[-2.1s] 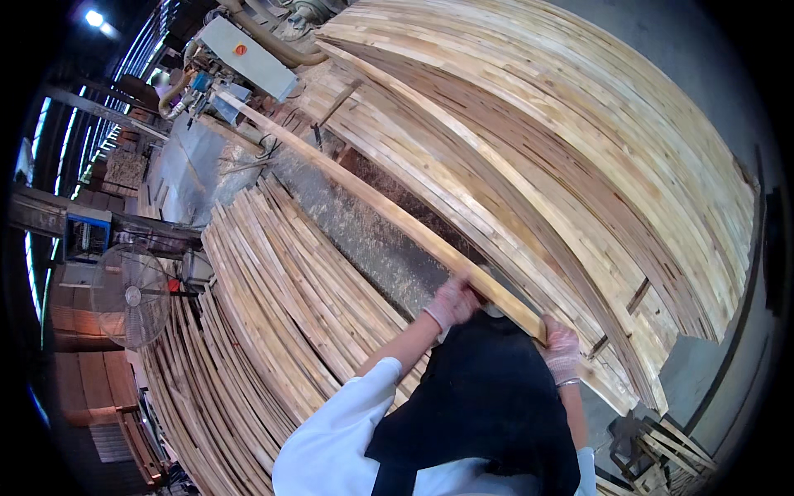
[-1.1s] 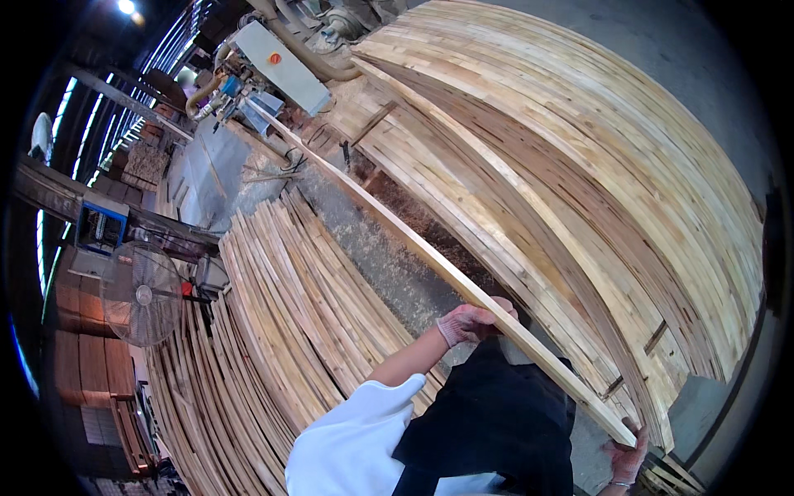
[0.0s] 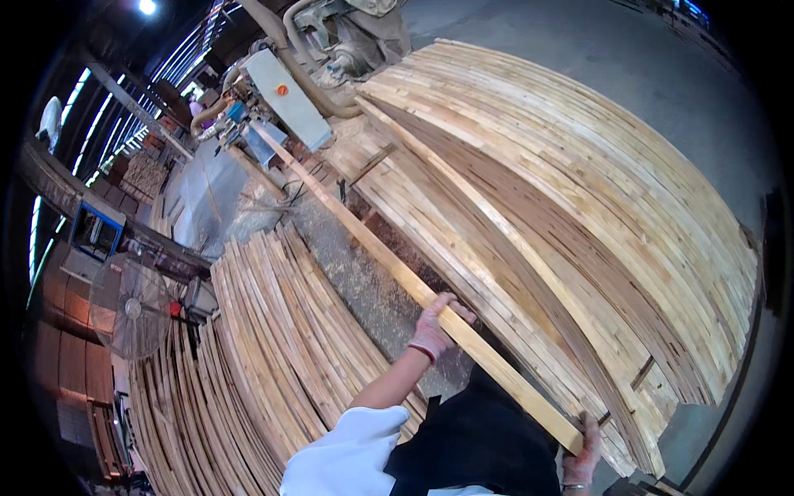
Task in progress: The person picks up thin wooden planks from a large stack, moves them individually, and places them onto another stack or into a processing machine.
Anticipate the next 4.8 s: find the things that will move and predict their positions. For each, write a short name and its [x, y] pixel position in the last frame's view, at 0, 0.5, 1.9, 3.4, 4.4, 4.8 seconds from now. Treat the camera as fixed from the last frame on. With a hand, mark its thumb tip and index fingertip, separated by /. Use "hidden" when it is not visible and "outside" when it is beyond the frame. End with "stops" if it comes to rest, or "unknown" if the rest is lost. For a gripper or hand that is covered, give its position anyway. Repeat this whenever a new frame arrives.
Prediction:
long thin wooden plank: [378, 252] [348, 211] [335, 134] hidden hidden hidden
long thin wooden plank: [493, 215] [493, 215] [564, 297] [441, 307] [349, 203] [283, 132]
left hand: [448, 294]/[453, 298] [460, 325]/[472, 329] [529, 300]/[539, 310] [543, 406]/[544, 405] [459, 317]/[466, 325] [400, 286]/[410, 287]
right hand: [593, 420]/[585, 416] [470, 316]/[468, 312] [628, 439]/[638, 432] [562, 432]/[577, 409] [473, 295]/[471, 293] [543, 364]/[557, 356]

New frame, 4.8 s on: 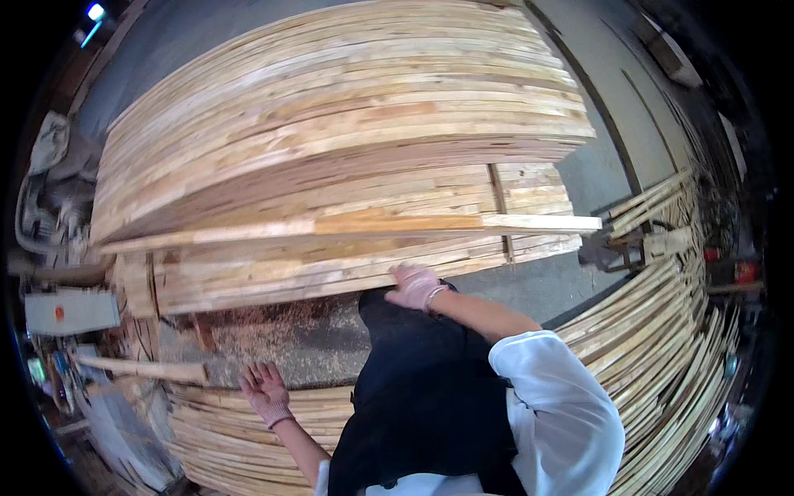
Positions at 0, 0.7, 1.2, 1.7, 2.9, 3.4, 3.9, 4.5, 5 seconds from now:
thin wooden plank with orange section: [347, 224] [310, 230] [275, 305] [252, 343] [170, 383] [146, 363] [116, 337] [116, 337] hidden
long thin wooden plank: hidden hidden [228, 265] [228, 265] [228, 265] [228, 265] [344, 219] [296, 250] [238, 319]
left hand: [236, 370]/[242, 362] [308, 300]/[323, 297] [326, 288]/[334, 292] [309, 318]/[315, 323] [211, 360]/[221, 354] [251, 362]/[256, 353] [235, 347]/[237, 354] [308, 309]/[319, 306] [296, 321]/[315, 312]
right hand: [388, 291]/[395, 269] [510, 237]/[515, 229] [527, 337]/[526, 318] [506, 319]/[502, 303] [428, 280]/[411, 288] [253, 328]/[253, 335] [487, 236]/[492, 221] [517, 258]/[519, 252] [525, 353]/[531, 336]

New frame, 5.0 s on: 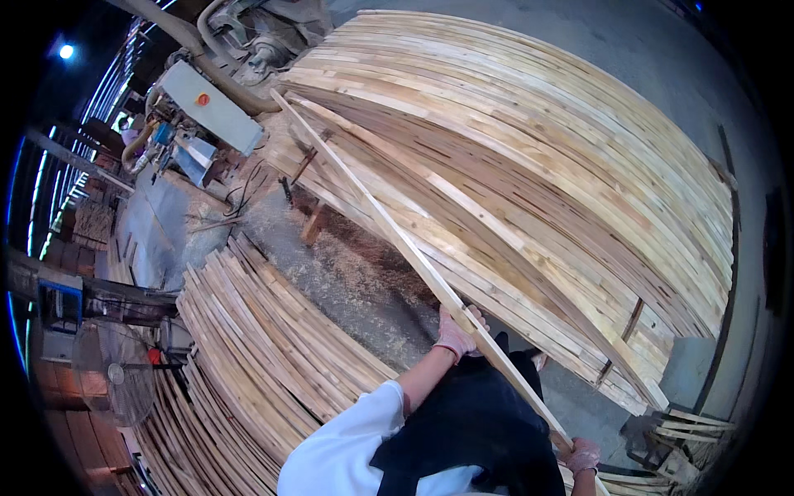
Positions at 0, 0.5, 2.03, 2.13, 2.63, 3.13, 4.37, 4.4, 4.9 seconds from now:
long thin wooden plank: [416, 260] [370, 289] [326, 252] [320, 238] [273, 185] [273, 185] hidden hidden hidden
long thin wooden plank: [478, 213] [478, 213] [478, 213] [478, 213] [517, 260] [493, 244] [428, 308] [429, 310] [422, 308]
left hand: [445, 300]/[470, 308] [420, 321]/[446, 318] [465, 342]/[469, 337] [430, 325]/[441, 326] [377, 295]/[383, 296] [450, 320]/[458, 325] [433, 321]/[441, 319] [432, 322]/[440, 321] [505, 351]/[511, 348]
right hand: [560, 458]/[573, 450] [572, 423]/[586, 407] [469, 324]/[469, 307] [433, 317]/[433, 299] [591, 351]/[604, 342] [616, 361]/[616, 363] [594, 408]/[600, 395] [596, 406]/[601, 392] [601, 397]/[609, 382]

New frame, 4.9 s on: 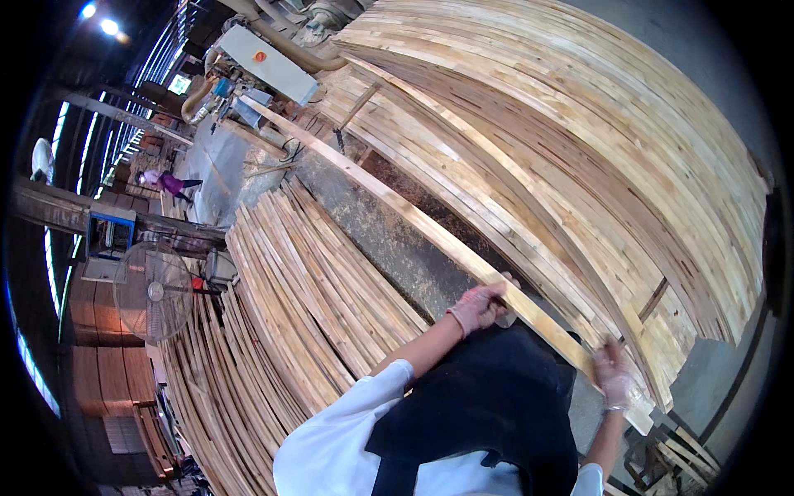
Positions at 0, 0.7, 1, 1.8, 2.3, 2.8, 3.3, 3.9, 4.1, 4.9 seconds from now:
long thin wooden plank: [422, 223] [383, 205] [352, 182] [300, 134] [276, 102] [276, 102] hidden hidden hidden hidden
long thin wooden plank: [515, 171] [515, 171] [515, 171] [515, 171] [575, 195] [486, 177] [412, 179] [402, 216] [399, 201] [335, 158]
left hand: [497, 278]/[505, 278] [409, 222]/[446, 219] [376, 193]/[402, 194] [360, 179]/[371, 183] [460, 237]/[458, 251] [481, 235]/[489, 247] [486, 253]/[486, 257] [478, 269]/[480, 272] [512, 287]/[518, 293] [387, 204]/[401, 211]
right hand: [596, 357]/[609, 344] [637, 401]/[627, 396] [581, 364]/[593, 353] [503, 261]/[513, 265] [625, 326]/[627, 323] [582, 387]/[592, 377] [553, 450]/[567, 442] [591, 397]/[600, 391] [579, 366]/[599, 352] [521, 264]/[513, 265]

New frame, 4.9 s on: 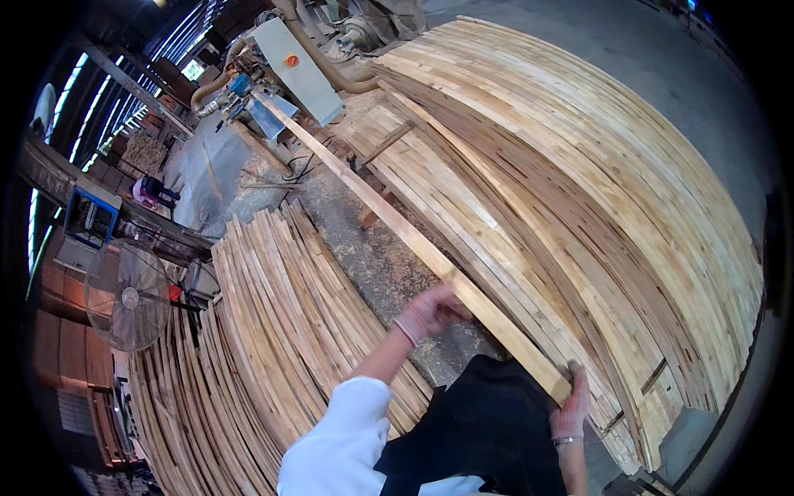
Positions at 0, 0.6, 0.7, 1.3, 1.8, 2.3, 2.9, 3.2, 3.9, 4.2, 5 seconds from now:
long thin wooden plank: [391, 217] [326, 177] [311, 166] [291, 117] [291, 117] hidden hidden hidden hidden hidden hidden
long thin wooden plank: [519, 217] [519, 217] [519, 217] [601, 289] [534, 267] [484, 275] [484, 317] [472, 308] [377, 203] [367, 201] [328, 120]
long thin wooden plank: hidden hidden hidden hidden [563, 251] [563, 251] [563, 251] [563, 251] [563, 251] [563, 251] [571, 307]
left hand: [450, 288]/[461, 296] [409, 259]/[418, 267] [380, 243]/[393, 246] [511, 320]/[513, 333] [530, 316]/[536, 324] [525, 333]/[520, 337] [539, 374]/[541, 373] [534, 373]/[537, 380] [467, 289]/[475, 298] [446, 287]/[451, 283] [504, 337]/[510, 350]
right hand: [577, 366]/[565, 364] [541, 357]/[535, 362] [566, 367]/[565, 370] [625, 402]/[624, 399] [580, 479]/[587, 467] [570, 491]/[574, 485] [584, 435]/[598, 420] [609, 441]/[613, 442] [541, 373]/[549, 383] [481, 319]/[484, 334] [621, 404]/[623, 403]

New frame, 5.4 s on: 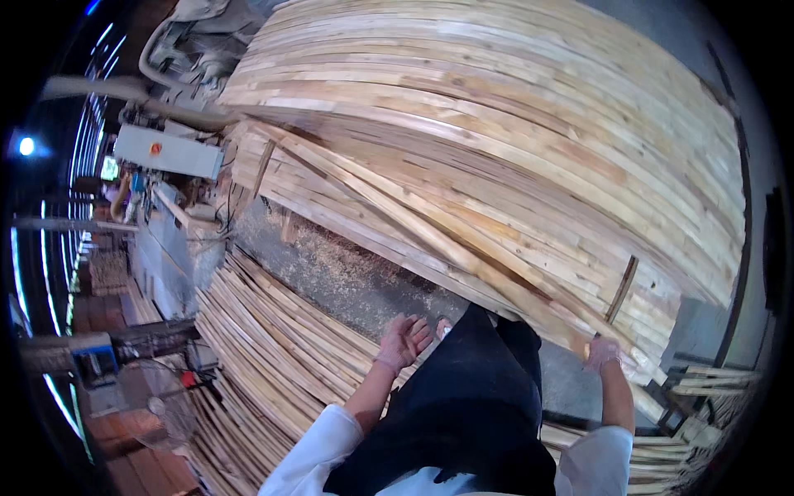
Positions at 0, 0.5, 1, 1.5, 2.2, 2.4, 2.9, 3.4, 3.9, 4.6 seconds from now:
long thin wooden plank: [434, 238] [352, 267] [312, 304] [297, 337] [216, 289] [210, 288] [204, 246] [180, 216] [180, 216] hidden
long thin wooden plank: [462, 227] [462, 227] [462, 227] [462, 227] [462, 227] [462, 227] [462, 227] [495, 262] [433, 247] [344, 259]
left hand: [401, 313]/[418, 318] [422, 306]/[424, 310] [396, 328]/[398, 334] [441, 367]/[451, 366] [287, 294]/[296, 292] [354, 333]/[372, 334] [266, 271]/[272, 280] [418, 288]/[429, 295] [392, 310]/[408, 316] [410, 316]/[410, 321]
right hand: [588, 363]/[595, 355] [547, 461]/[557, 452] [568, 429]/[572, 422] [531, 412]/[543, 398] [402, 370]/[421, 356] [322, 323]/[335, 310] [478, 341]/[487, 339] [589, 330]/[596, 323] [578, 373]/[585, 363] [549, 450]/[551, 442]

